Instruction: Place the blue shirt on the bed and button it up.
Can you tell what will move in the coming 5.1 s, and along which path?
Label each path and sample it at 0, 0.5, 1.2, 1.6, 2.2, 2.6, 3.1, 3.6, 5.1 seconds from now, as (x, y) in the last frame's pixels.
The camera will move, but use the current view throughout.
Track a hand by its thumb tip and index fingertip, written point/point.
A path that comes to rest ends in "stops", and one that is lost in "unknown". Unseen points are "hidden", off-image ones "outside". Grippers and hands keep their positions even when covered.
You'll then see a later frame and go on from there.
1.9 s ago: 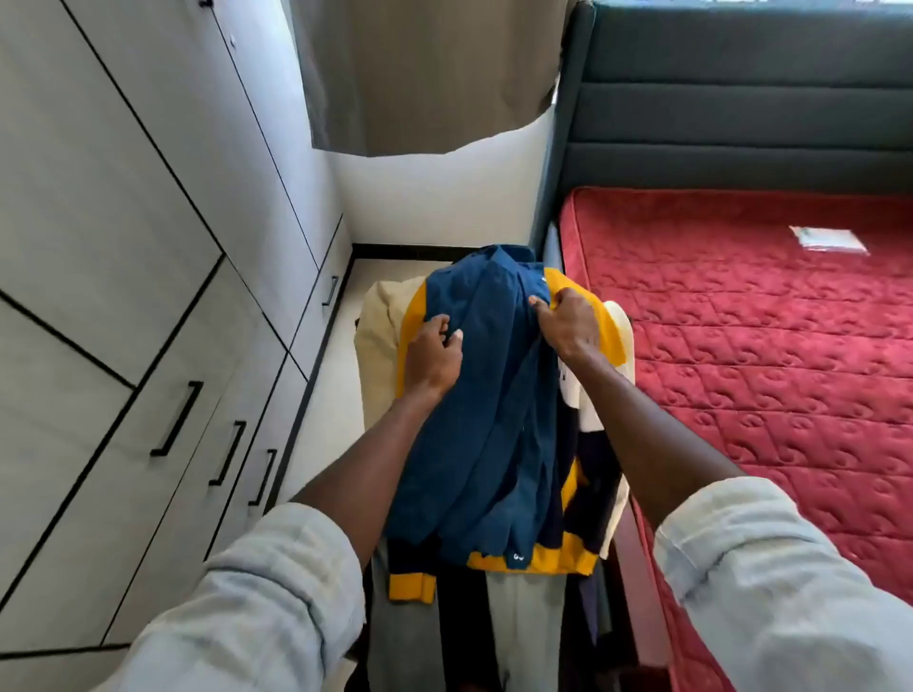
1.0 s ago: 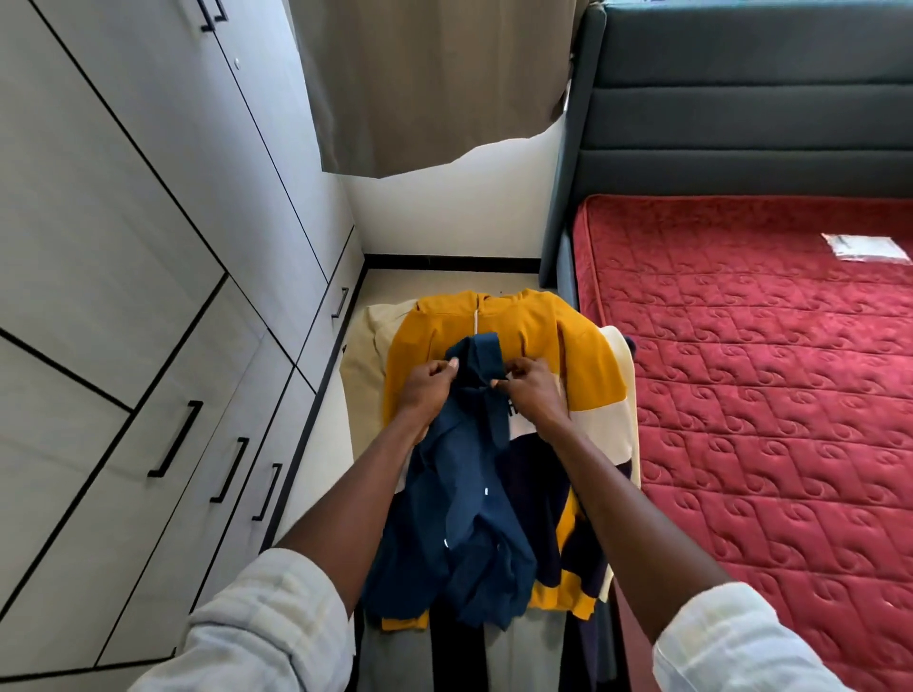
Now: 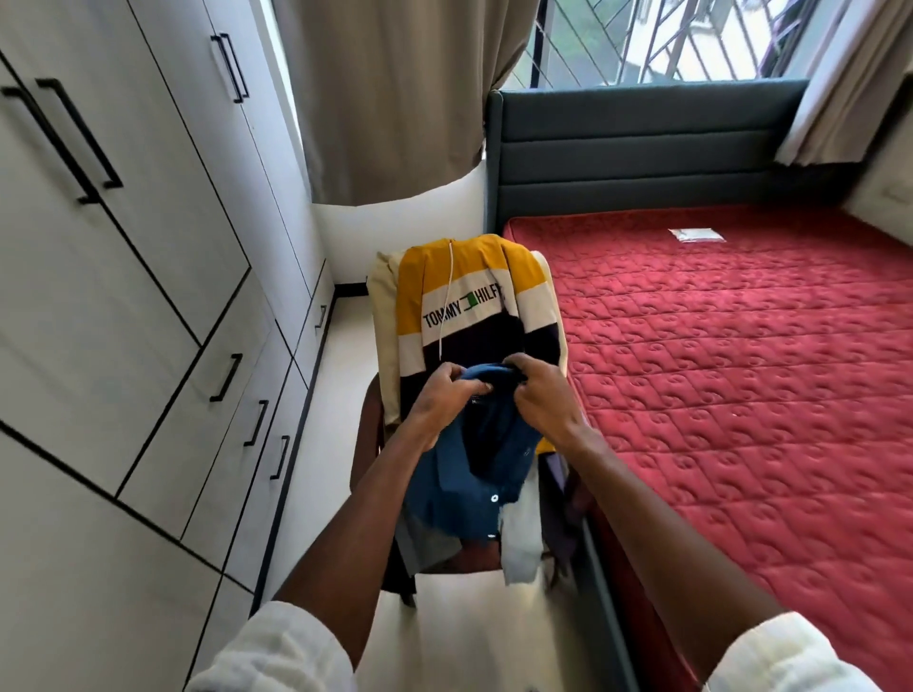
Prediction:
blue button-up shirt: (474, 457) (668, 627) outside outside outside outside outside outside outside
left hand: (485, 390)/(476, 382) (570, 535)/(596, 511) outside outside outside outside outside outside outside
right hand: (526, 388)/(504, 375) (698, 540)/(714, 562) outside outside outside outside outside outside outside

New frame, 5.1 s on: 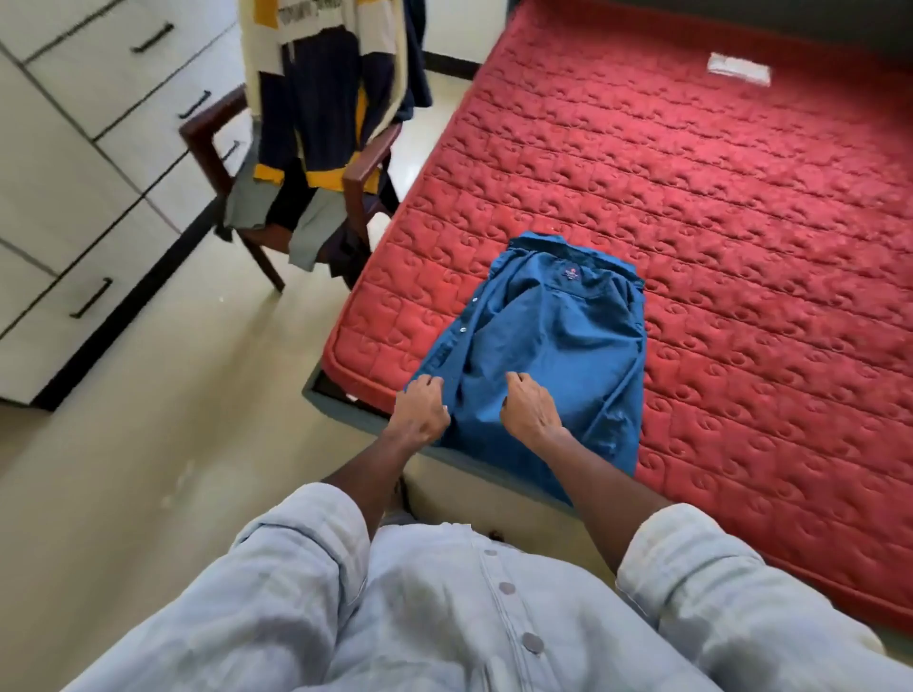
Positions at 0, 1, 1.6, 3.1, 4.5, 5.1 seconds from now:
pale wood wardrobe door without lock: (17, 285) (17, 285) (17, 285) outside outside outside
left hand: (443, 406)/(438, 389) (31, 306)/(24, 294) outside outside outside outside
right hand: (513, 401)/(512, 388) (122, 246)/(120, 240) outside outside outside outside

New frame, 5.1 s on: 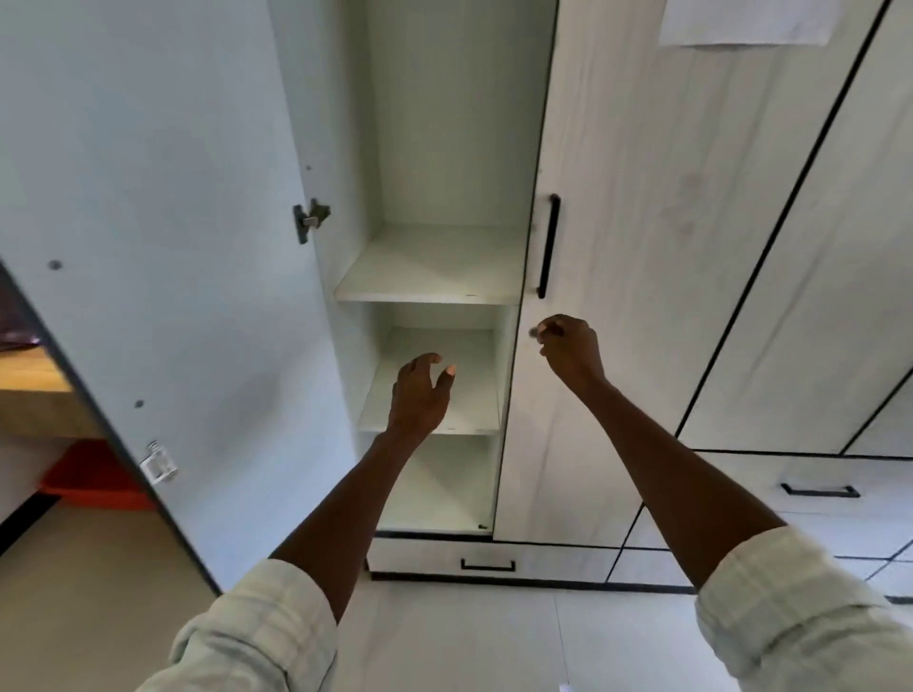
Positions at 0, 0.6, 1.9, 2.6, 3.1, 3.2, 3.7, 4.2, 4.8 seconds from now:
pale wood wardrobe door with lock: (649, 257) (640, 227) (912, 377) outside (903, 348) stops
bunch of blue, green and wire hangers: (572, 252) (572, 252) (572, 252) (572, 252) (572, 252) (572, 252) (572, 252) (583, 265) (595, 270)
left hand: (450, 368)/(440, 359) (523, 226)/(534, 231) outside/(891, 400) outside (667, 337)/(674, 331) (617, 322)/(624, 316) (524, 248)/(518, 252) (550, 252)/(536, 250) (569, 236)/(564, 243)
right hand: (553, 342)/(533, 338) (551, 220)/(545, 234) outside outside (761, 368)/(769, 323) (706, 356)/(700, 323) (596, 270)/(590, 261) (599, 238)/(595, 240) (610, 234)/(608, 235)

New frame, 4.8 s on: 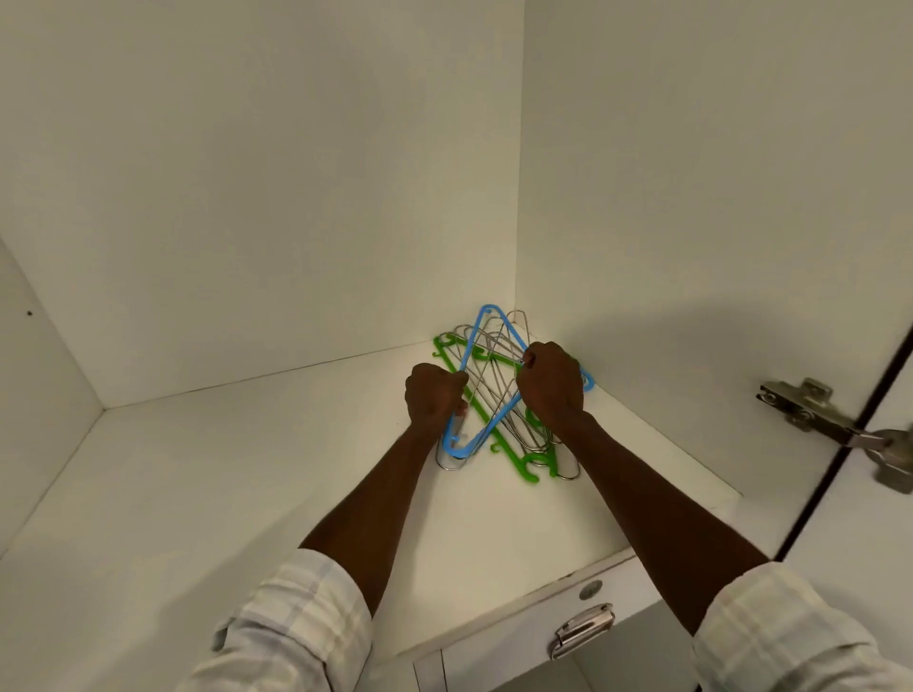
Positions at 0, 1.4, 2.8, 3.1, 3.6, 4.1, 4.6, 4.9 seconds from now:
bunch of blue, green and wire hangers: (502, 392) (517, 420) outside outside hidden hidden hidden hidden
left hand: (465, 379)/(459, 394) (432, 370)/(436, 373) outside outside unknown
right hand: (532, 368)/(528, 368) (488, 432)/(491, 426) outside unknown

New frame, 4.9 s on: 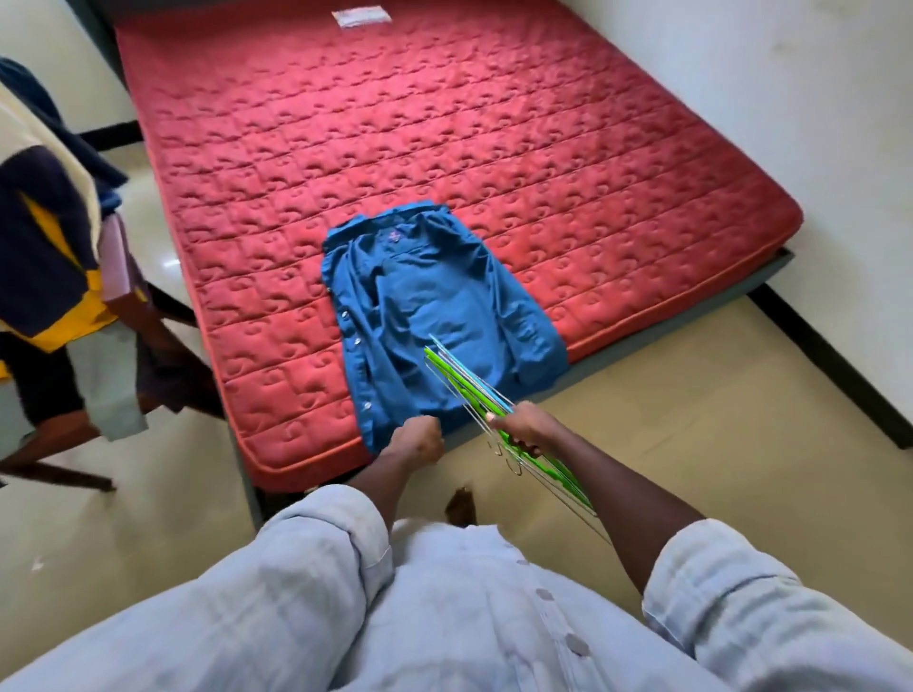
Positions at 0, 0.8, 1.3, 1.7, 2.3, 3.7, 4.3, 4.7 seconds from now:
bunch of blue, green and wire hangers: (502, 425) (585, 218) (577, 172) (576, 189) stops
white wire hanger: hidden hidden hidden hidden hidden (472, 294) (400, 242) (379, 237)
left hand: (434, 446)/(434, 449) (555, 250)/(549, 256) (558, 223)/(552, 225) (562, 231)/(552, 234) (568, 239)/(558, 241) (451, 266)/(456, 290) (394, 219)/(398, 237) (372, 215)/(373, 223)
right hand: (488, 420)/(509, 433) (594, 213)/(599, 223) (593, 179)/(588, 175) (598, 200)/(588, 191) (607, 177)/(602, 183) (528, 259)/(542, 267) (460, 212)/(460, 219) (462, 215)/(465, 221)

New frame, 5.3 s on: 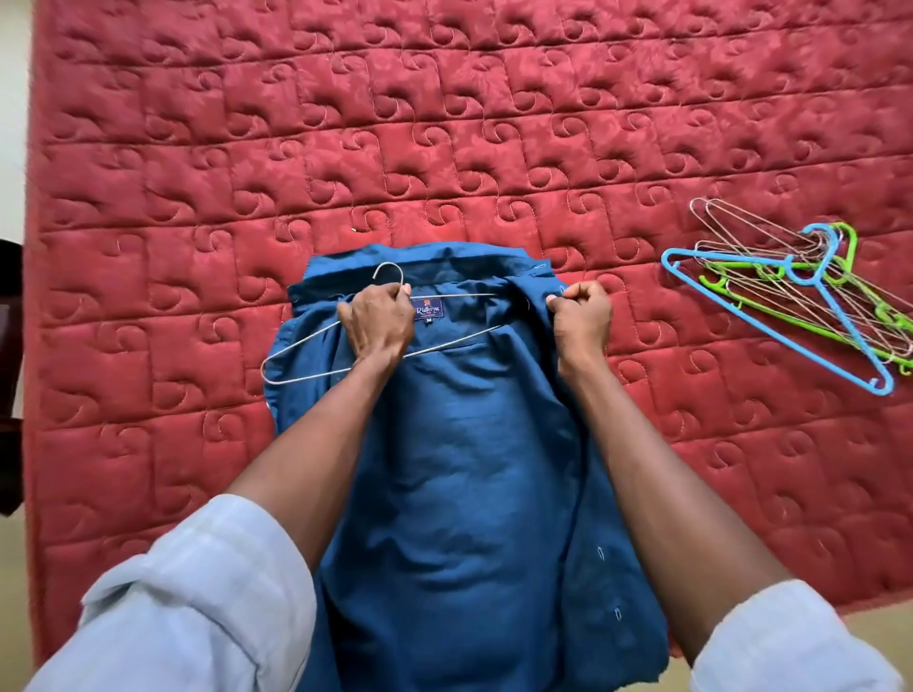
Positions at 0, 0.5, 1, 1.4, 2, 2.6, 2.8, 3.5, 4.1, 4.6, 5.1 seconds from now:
blue button-up shirt: (456, 471) (449, 473) (446, 469) (438, 471) (437, 484) (451, 471) (451, 465) (450, 487) (453, 530) (451, 485) (449, 476)
white wire hanger: (397, 331) (411, 331) (425, 326) (436, 320) (440, 305) (434, 314) stops
left hand: (402, 284)/(405, 298) (425, 290)/(421, 308) (385, 310)/(395, 294) (284, 359)/(269, 359) (418, 378)/(423, 372) (373, 490)/(348, 491) (370, 549)/(332, 550) (367, 670)/(337, 665) outside (417, 575)/(410, 572) (416, 337)/(379, 324)
right hand: (549, 306)/(563, 296) (472, 362)/(454, 355) (447, 309)/(437, 305) (460, 301)/(452, 296) (465, 299)/(464, 298) (506, 465)/(540, 434) (535, 528)/(565, 508) (574, 636)/(607, 621) outside (516, 597)/(511, 589) (457, 358)/(461, 371)

